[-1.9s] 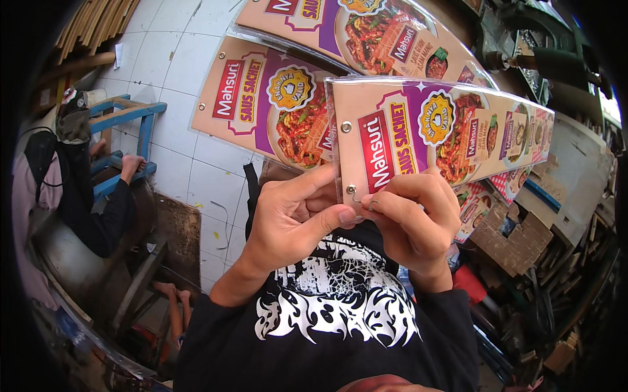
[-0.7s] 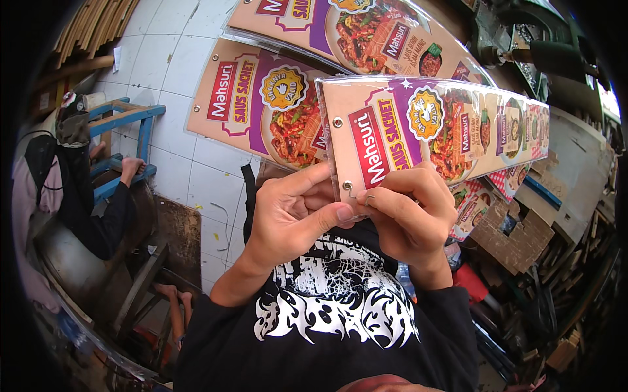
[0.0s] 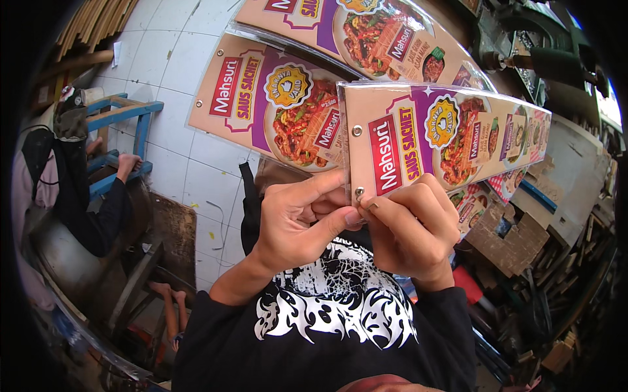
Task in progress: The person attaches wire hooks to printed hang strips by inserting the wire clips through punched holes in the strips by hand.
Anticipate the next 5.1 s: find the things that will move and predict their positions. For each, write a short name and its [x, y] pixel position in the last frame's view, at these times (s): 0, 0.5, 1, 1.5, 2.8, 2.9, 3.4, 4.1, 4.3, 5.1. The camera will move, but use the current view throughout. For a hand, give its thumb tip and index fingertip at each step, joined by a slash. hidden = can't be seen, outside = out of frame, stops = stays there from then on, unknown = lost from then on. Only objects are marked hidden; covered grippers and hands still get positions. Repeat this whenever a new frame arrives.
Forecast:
printed hang strip with grey back: [457, 137] [456, 131] [450, 131] [456, 129] [459, 131] [460, 132] [461, 131] [459, 129] [456, 124] [472, 123]
small metal wire hook: [366, 204] [377, 195] [413, 190] [415, 188] [379, 194] [380, 194] [381, 186] [381, 183] [382, 169] [422, 161]
left hand: [354, 213]/[355, 166] [351, 206]/[351, 161] [334, 169]/[352, 162] [346, 170]/[353, 163] [368, 210]/[375, 161] [368, 212]/[375, 164] [367, 215]/[373, 169] [366, 205]/[372, 157] [361, 189]/[365, 143] [302, 137]/[343, 98]
right hand: [374, 207]/[373, 202] [379, 203]/[386, 192] [404, 202]/[411, 190] [406, 202]/[411, 189] [390, 205]/[388, 193] [391, 205]/[390, 193] [383, 204]/[387, 189] [385, 197]/[387, 183] [383, 187]/[385, 173] [424, 172]/[415, 154]

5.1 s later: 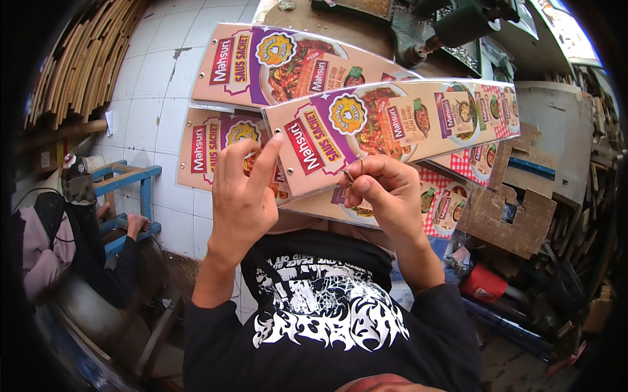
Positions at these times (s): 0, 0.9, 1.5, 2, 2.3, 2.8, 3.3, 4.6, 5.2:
printed hang strip with grey back: [402, 123] [453, 129] [385, 142] [363, 153] [354, 152] [357, 154] [368, 157] [397, 117] [418, 115]
small metal wire hook: [353, 173] [385, 281] [374, 216] [304, 217] [297, 216] [301, 219] [304, 225] [343, 140] [335, 141]
left hand: [262, 181]/[281, 142] [310, 202]/[313, 170] [253, 180]/[271, 148] [276, 221]/[278, 189] [281, 231]/[281, 204] [291, 239]/[289, 208] [298, 233]/[292, 213] [268, 168]/[268, 150] [262, 165]/[275, 151]
right hand: [356, 182]/[347, 170] [385, 299]/[378, 287] [365, 232]/[365, 225] [315, 222]/[301, 213] [319, 223]/[295, 208] [322, 229]/[300, 213] [318, 224]/[307, 215] [341, 151]/[349, 147] [335, 153]/[340, 149]

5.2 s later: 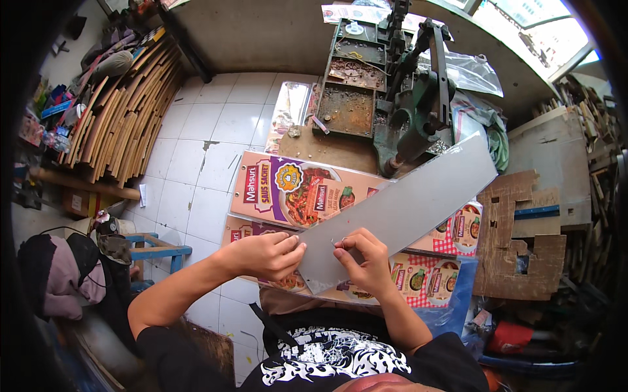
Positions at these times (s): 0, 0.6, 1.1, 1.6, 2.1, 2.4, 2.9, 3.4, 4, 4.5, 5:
printed hang strip with grey back: [402, 212] [411, 206] [411, 205] [409, 214] [374, 224] [373, 230] [363, 236] [358, 240] [362, 240] stops
small metal wire hook: [338, 242] [338, 244] [338, 242] [339, 245] [348, 233] [351, 238] [321, 265] [313, 280] [318, 283] [314, 283] [313, 284]
left hand: [286, 259]/[295, 250] [287, 266]/[290, 254] [285, 259]/[290, 251] [286, 260]/[292, 257] [283, 236]/[284, 228] [285, 259]/[282, 251] [298, 269]/[297, 250] [300, 289]/[311, 273] [306, 292]/[309, 281] stops
right hand: [338, 251]/[342, 248] [337, 251]/[340, 246] [337, 251]/[342, 246] [339, 254]/[342, 249] [348, 242]/[351, 239] [349, 248]/[353, 245] [329, 270]/[321, 263] [326, 284]/[312, 276] [324, 287]/[319, 277] [323, 290]/[318, 280] [326, 292]/[315, 281]

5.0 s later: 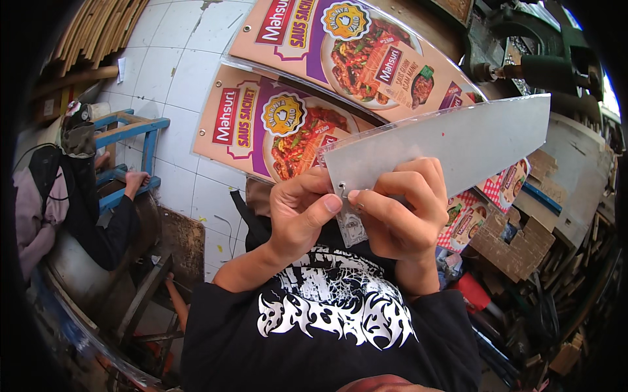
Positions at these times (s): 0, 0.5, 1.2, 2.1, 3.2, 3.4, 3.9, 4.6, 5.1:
printed hang strip with grey back: [446, 153] [445, 153] [448, 155] [469, 138] [468, 136] [470, 135] [460, 130] [461, 124] [468, 123]
small metal wire hook: [348, 197] [343, 194] [351, 202] [339, 184] [334, 175] [332, 166] [454, 198] hidden hidden
left hand: [331, 204]/[342, 183] [332, 201]/[338, 190] [340, 209]/[342, 187] [318, 186]/[321, 169] [313, 174]/[315, 163] [312, 168]/[315, 157] [309, 143]/[312, 131] [310, 137]/[312, 126] [315, 124]/[324, 118]
right hand: [363, 212]/[358, 195] [358, 208]/[348, 194] [363, 208]/[365, 202] [345, 198]/[352, 188] [336, 186]/[345, 179] [334, 179]/[344, 170] [451, 200]/[459, 198] [471, 234]/[465, 234] [483, 218]/[480, 219]

